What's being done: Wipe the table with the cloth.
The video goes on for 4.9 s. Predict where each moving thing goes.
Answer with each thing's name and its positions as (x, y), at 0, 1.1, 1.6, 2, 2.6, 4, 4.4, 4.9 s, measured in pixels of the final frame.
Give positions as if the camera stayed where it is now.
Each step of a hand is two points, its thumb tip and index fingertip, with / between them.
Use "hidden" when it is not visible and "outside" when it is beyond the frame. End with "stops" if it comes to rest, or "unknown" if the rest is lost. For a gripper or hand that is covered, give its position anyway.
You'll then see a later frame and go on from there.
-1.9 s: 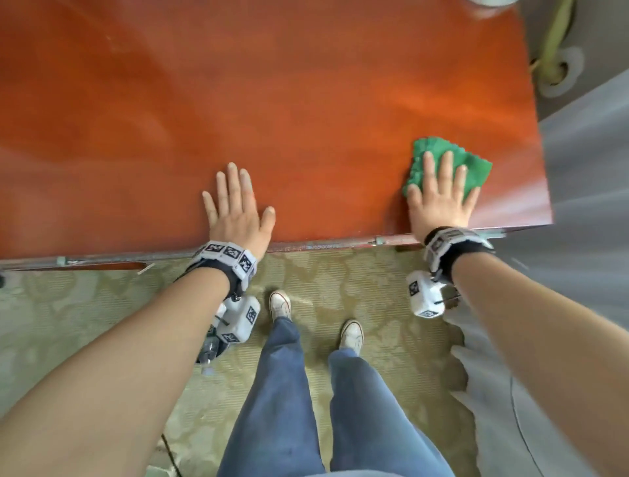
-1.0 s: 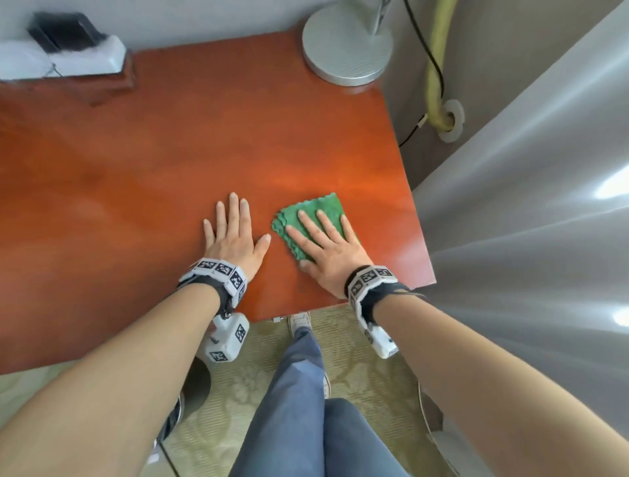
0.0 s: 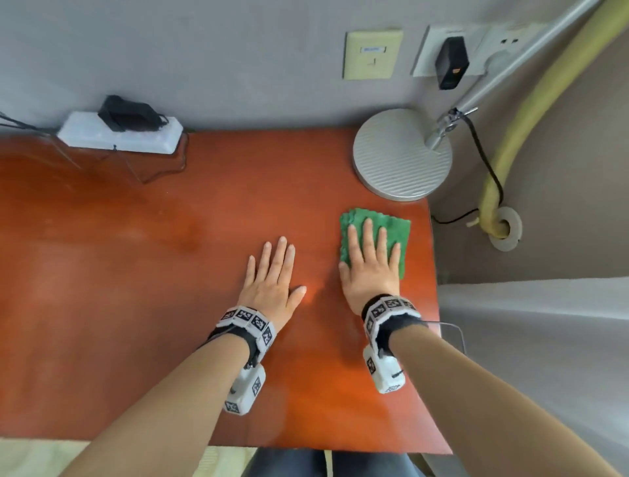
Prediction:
green cloth: (375, 239) (258, 246) (126, 216) (208, 205) (84, 201) outside (40, 156) outside
left hand: (301, 284)/(289, 247) (280, 281)/(277, 238) (176, 225)/(157, 191) (225, 236)/(216, 204) (107, 219)/(93, 192) (26, 151)/(9, 132) (62, 176)/(55, 149) outside
right hand: (344, 262)/(357, 226) (316, 263)/(333, 232) (248, 244)/(257, 211) (240, 244)/(245, 209) (158, 239)/(160, 204) (94, 219)/(101, 185) (94, 221)/(102, 187) (103, 231)/(109, 197)

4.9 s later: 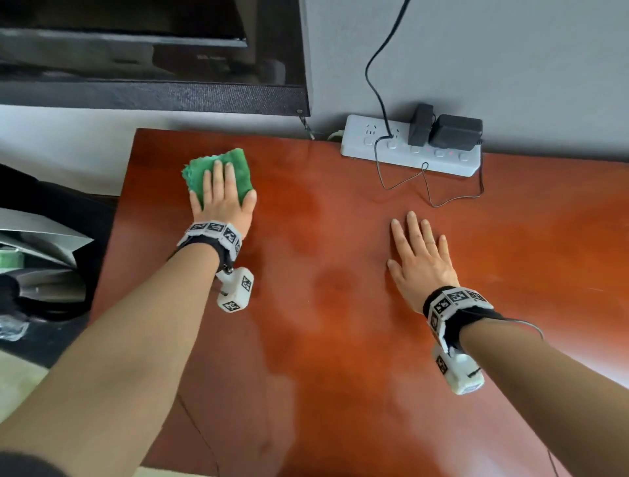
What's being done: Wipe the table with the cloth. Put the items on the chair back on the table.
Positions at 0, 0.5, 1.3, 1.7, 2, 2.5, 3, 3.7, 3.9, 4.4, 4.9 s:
green cloth: (217, 175) (322, 285) (229, 381) (259, 403) (127, 389) (87, 379) (104, 381) (110, 401) (99, 401) (100, 409) (100, 409)
left hand: (250, 192)/(227, 168) (351, 311)/(333, 274) (272, 389)/(237, 368) (283, 441)/(273, 396) (165, 412)/(144, 375) (130, 399)/(106, 368) (130, 406)/(118, 369) (134, 427)/(123, 388) (124, 433)/(115, 388) outside outside
right hand: (392, 259)/(399, 220) (433, 302)/(420, 263) (426, 384)/(421, 340) (369, 421)/(372, 380) (278, 449)/(293, 407) (251, 445)/(254, 403) outside/(348, 439) outside/(255, 431) outside/(239, 437) outside outside

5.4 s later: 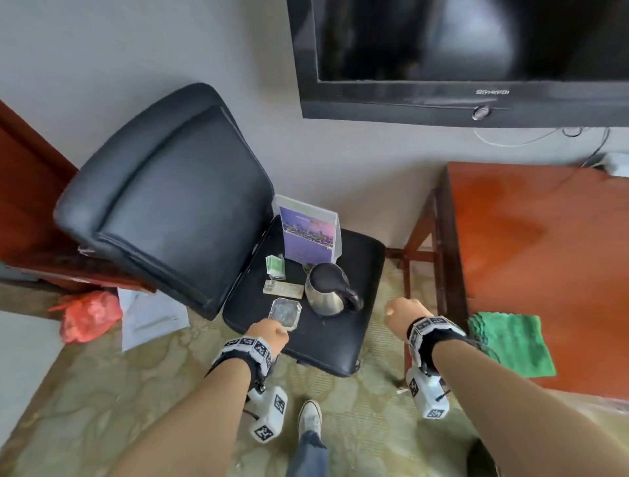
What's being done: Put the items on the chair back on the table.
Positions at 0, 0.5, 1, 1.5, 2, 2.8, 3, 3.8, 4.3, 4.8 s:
steel kettle with black lid: (327, 289) (327, 289) (331, 285) (372, 252) outside outside outside outside outside outside
left hand: (282, 336)/(282, 348) (298, 261)/(298, 269) (308, 252)/(312, 267) (360, 206)/(343, 210) outside unknown
right hand: (392, 313)/(389, 315) (355, 307)/(361, 288) (355, 301)/(359, 297) (411, 269)/(420, 258) outside unknown

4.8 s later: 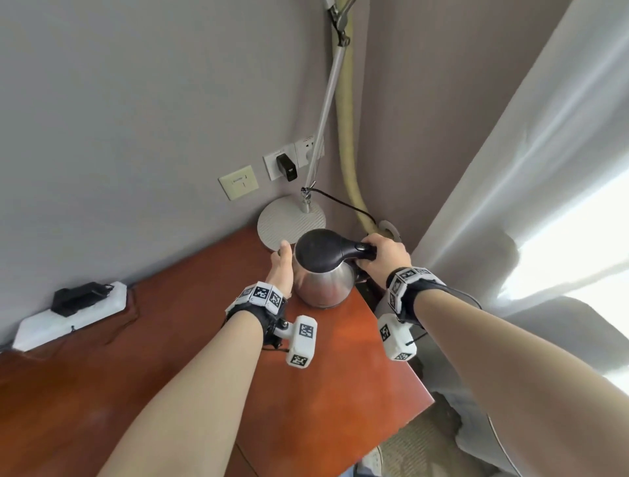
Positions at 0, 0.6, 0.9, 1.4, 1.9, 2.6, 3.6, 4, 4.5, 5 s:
left hand: (286, 236)/(281, 247) (288, 231)/(279, 241) (281, 234)/(278, 241) (272, 316)/(278, 329) outside outside outside outside outside outside
right hand: (362, 259)/(361, 247) (357, 254)/(355, 245) (363, 264)/(357, 242) (366, 290)/(370, 288) outside outside outside outside outside outside

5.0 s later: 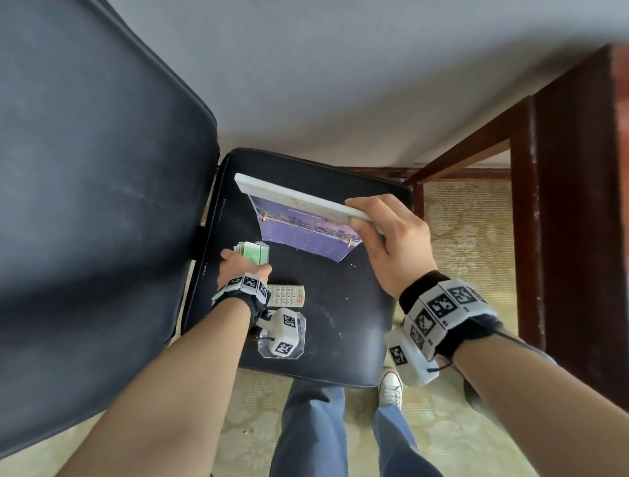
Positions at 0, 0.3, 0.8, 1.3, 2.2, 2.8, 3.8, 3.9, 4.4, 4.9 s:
purple desk calendar: (305, 219) (317, 234) outside hidden hidden outside outside outside outside outside
clear holder with green cards: (253, 254) (259, 253) (386, 330) outside outside outside outside outside outside outside
left hand: (266, 270)/(236, 262) (264, 276)/(240, 257) (394, 368)/(355, 309) outside outside outside outside outside outside outside
right hand: (357, 216)/(351, 203) (374, 230)/(366, 218) outside unknown

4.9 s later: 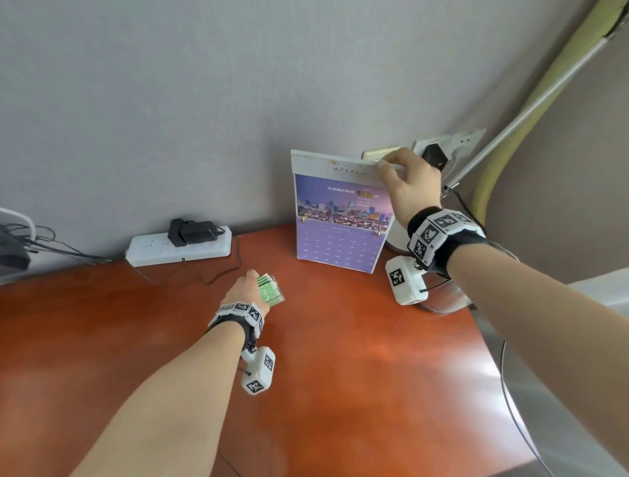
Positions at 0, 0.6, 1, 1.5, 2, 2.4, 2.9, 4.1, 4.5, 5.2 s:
purple desk calendar: (341, 212) (344, 213) (342, 210) (342, 209) (343, 200) (343, 198) (348, 206) stops
clear holder with green cards: (269, 290) hidden hidden hidden hidden hidden (261, 294) (218, 284) stops
left hand: (265, 305)/(256, 285) (302, 271)/(283, 228) (310, 268)/(293, 225) (309, 271)/(302, 239) (318, 267)/(297, 227) (316, 266)/(296, 222) (246, 297)/(236, 278) (204, 294)/(201, 294) (176, 331)/(187, 326) outside
right hand: (383, 162)/(382, 165) (364, 276)/(381, 240) (366, 277)/(384, 237) (376, 260)/(391, 223) (376, 247)/(392, 207) (376, 246)/(391, 208) (331, 283)/(332, 277) (236, 293)/(239, 280) (236, 311)/(237, 315) outside

